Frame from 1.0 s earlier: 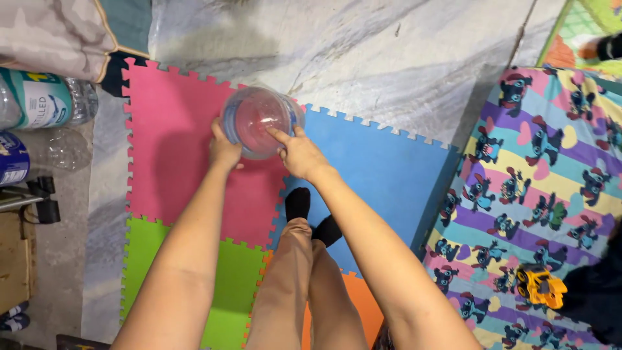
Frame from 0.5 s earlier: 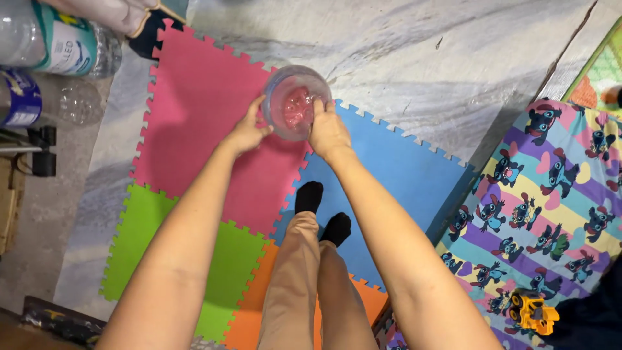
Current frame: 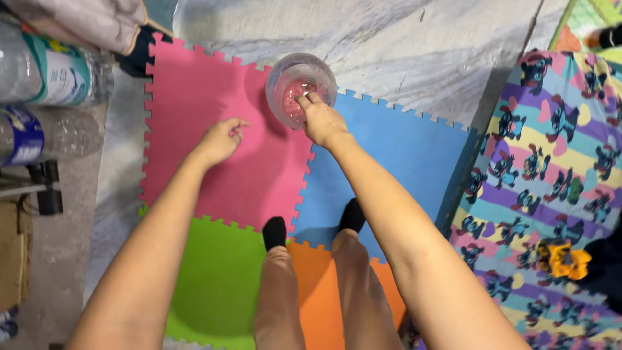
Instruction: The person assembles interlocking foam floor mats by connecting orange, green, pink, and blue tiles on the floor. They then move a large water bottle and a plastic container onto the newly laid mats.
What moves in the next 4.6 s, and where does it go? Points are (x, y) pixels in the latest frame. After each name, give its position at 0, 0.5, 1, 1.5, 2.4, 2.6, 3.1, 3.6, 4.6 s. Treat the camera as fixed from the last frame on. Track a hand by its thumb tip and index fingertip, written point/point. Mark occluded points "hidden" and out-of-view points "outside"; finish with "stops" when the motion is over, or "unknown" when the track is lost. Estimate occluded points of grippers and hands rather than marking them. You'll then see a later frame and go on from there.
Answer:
large clear plastic water bottle with blue label: (301, 89) (299, 92) (302, 93) (334, 96) hidden hidden hidden hidden hidden
small clear plastic scrap: hidden hidden hidden (364, 133) outside outside outside hidden hidden
left hand: (240, 135)/(247, 125) (231, 143)/(237, 136) (244, 151)/(249, 142) (314, 130)/(321, 119) outside outside outside unknown
right hand: (308, 125)/(298, 98) (295, 128)/(300, 117) (306, 143)/(308, 104) (385, 154)/(372, 136) outside outside unknown

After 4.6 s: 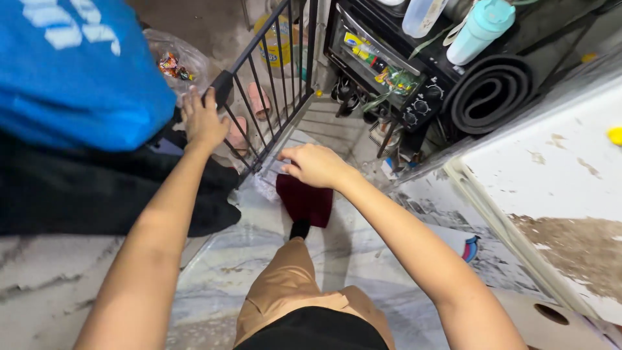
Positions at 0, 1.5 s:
black metal safety gate: (270, 87) (363, 60)
small clear plastic scrap: (281, 163) (426, 113)
left hand: (230, 118)/(211, 90) (422, 108)/(428, 76)
right hand: (284, 169)/(281, 161) (419, 114)/(426, 100)

